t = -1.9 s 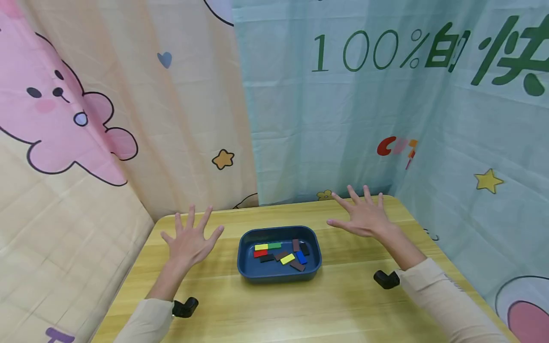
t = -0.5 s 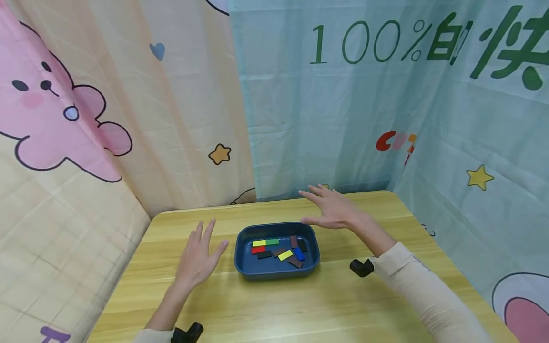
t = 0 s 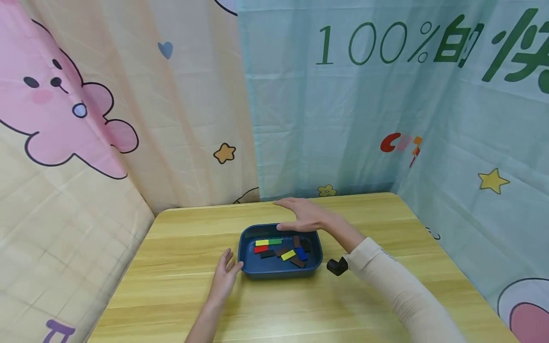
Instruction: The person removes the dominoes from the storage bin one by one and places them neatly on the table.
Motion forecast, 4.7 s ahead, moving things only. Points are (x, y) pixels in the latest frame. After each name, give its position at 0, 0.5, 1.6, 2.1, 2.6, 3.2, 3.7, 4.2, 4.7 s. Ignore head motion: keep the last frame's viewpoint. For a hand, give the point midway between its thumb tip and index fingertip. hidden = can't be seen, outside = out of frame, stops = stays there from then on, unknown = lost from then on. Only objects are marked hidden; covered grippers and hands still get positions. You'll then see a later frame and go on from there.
yellow domino: (262, 242) (262, 242) (262, 242) (259, 244) (257, 245) (258, 246) (264, 236) (277, 228) (293, 220)
right hand: (273, 216) (260, 226) (255, 246) (256, 244) (255, 246) (254, 247) (261, 235) (274, 227) (291, 220)

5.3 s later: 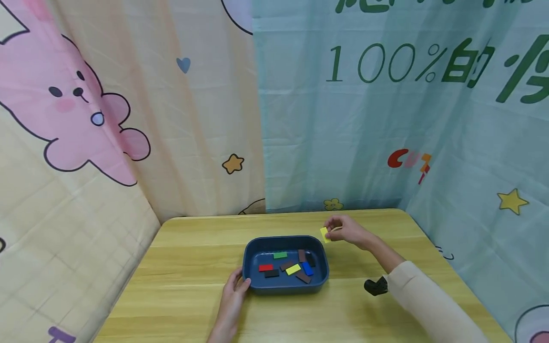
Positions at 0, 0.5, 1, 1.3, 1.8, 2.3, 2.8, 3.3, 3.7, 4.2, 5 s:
yellow domino: (325, 234) (341, 241) (345, 249) stops
right hand: (324, 234) (339, 240) (344, 248) (344, 250) (344, 250) (339, 246) (332, 238) (319, 233) (305, 230) (288, 236) (269, 254)

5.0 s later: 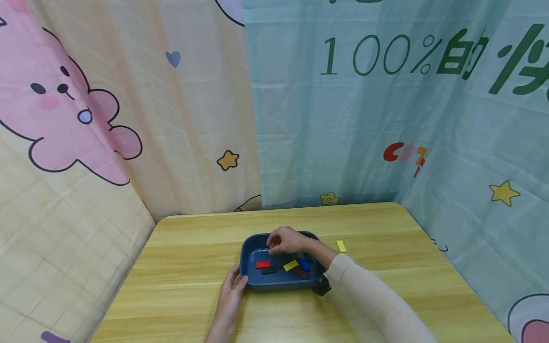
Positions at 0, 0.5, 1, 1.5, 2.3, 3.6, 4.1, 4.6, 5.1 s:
red domino: (262, 264) (262, 264) (261, 264) (263, 261) (275, 244) (319, 230) (335, 235) (349, 243) (352, 248)
right hand: (266, 251) (260, 260) (260, 265) (262, 263) (275, 248) (320, 232) (336, 236) (350, 245) (353, 250)

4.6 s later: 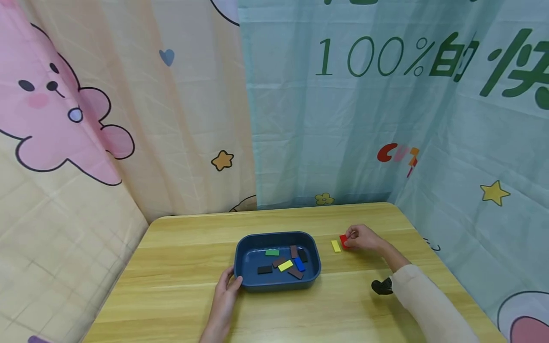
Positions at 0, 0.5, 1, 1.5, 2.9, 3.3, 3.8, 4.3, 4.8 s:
black domino: (265, 270) (265, 270) (265, 270) (265, 270) (265, 270) (265, 270) (262, 268) (263, 265) (271, 252)
right hand: (345, 243) (348, 248) (346, 245) (334, 240) (279, 243) (264, 252) (259, 267) (261, 268) (269, 254)

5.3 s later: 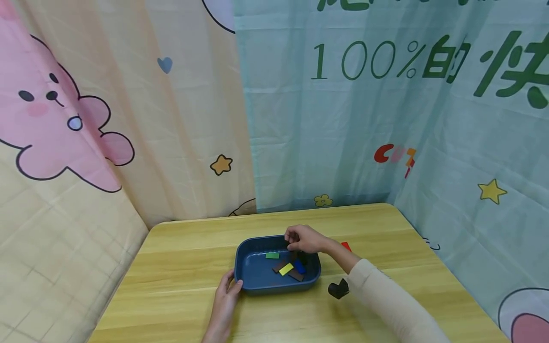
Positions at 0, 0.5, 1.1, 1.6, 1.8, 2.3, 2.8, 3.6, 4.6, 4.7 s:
black domino: (288, 245) (305, 239) (321, 234) (337, 232) (346, 234) (356, 242) (357, 246) stops
right hand: (285, 247) (303, 241) (320, 234) (338, 233) (345, 234) (356, 243) (357, 246) (353, 243) (316, 235) (313, 236)

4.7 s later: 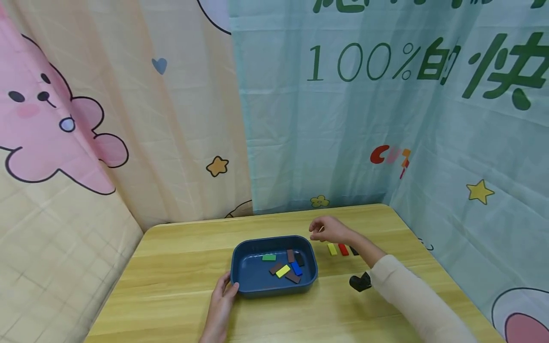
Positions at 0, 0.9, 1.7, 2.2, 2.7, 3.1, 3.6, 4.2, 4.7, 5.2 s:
green domino: (269, 257) (269, 257) (269, 257) (264, 258) (266, 261) (270, 254) (278, 247) (286, 243) (295, 240) (307, 235)
right hand: (309, 237) (285, 248) (269, 257) (264, 260) (265, 263) (270, 257) (277, 250) (286, 245) (294, 242) (307, 237)

